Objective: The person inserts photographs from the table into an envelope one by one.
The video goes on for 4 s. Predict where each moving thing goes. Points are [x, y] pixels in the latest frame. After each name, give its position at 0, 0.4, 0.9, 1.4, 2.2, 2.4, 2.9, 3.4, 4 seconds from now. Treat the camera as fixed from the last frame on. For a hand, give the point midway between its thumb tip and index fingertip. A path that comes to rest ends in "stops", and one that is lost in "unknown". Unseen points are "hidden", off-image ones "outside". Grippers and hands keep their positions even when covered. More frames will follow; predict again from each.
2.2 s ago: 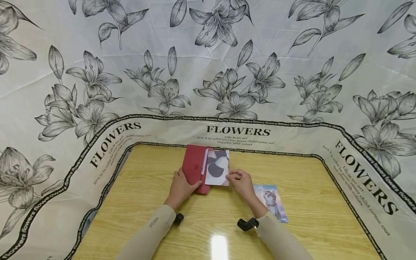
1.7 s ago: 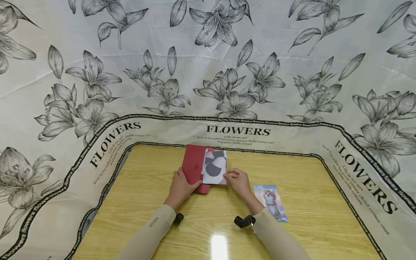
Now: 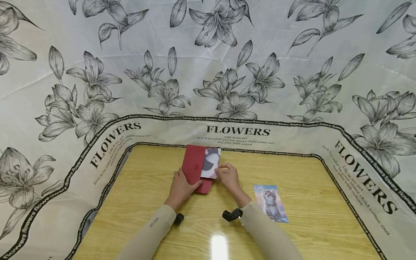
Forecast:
right hand: [223, 169] [224, 169] [220, 168] [216, 167] [212, 166] [211, 166] [211, 166] [210, 167] [218, 169]

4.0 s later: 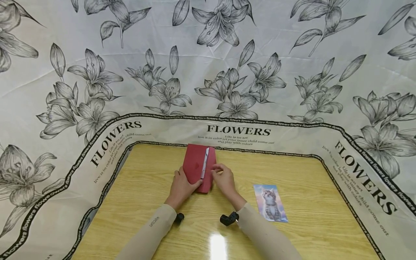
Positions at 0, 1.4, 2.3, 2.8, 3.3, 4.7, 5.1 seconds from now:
kitten photo: [270, 202] [270, 202] [270, 202] [269, 203] [266, 202] [233, 170] [223, 165]
right hand: [218, 168] [265, 182] [282, 201] [281, 204] [280, 201] [248, 173] [240, 168]

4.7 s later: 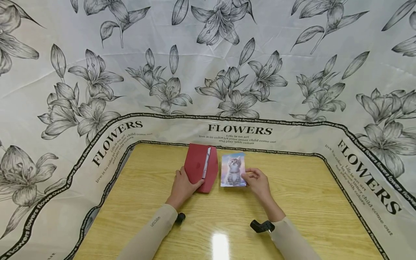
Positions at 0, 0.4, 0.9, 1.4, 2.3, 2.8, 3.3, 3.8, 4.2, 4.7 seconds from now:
kitten photo: [233, 170] [224, 164] [218, 163] [214, 163] [211, 163] stops
right hand: [249, 172] [241, 167] [234, 166] [229, 166] [224, 165] [221, 164] [219, 163] stops

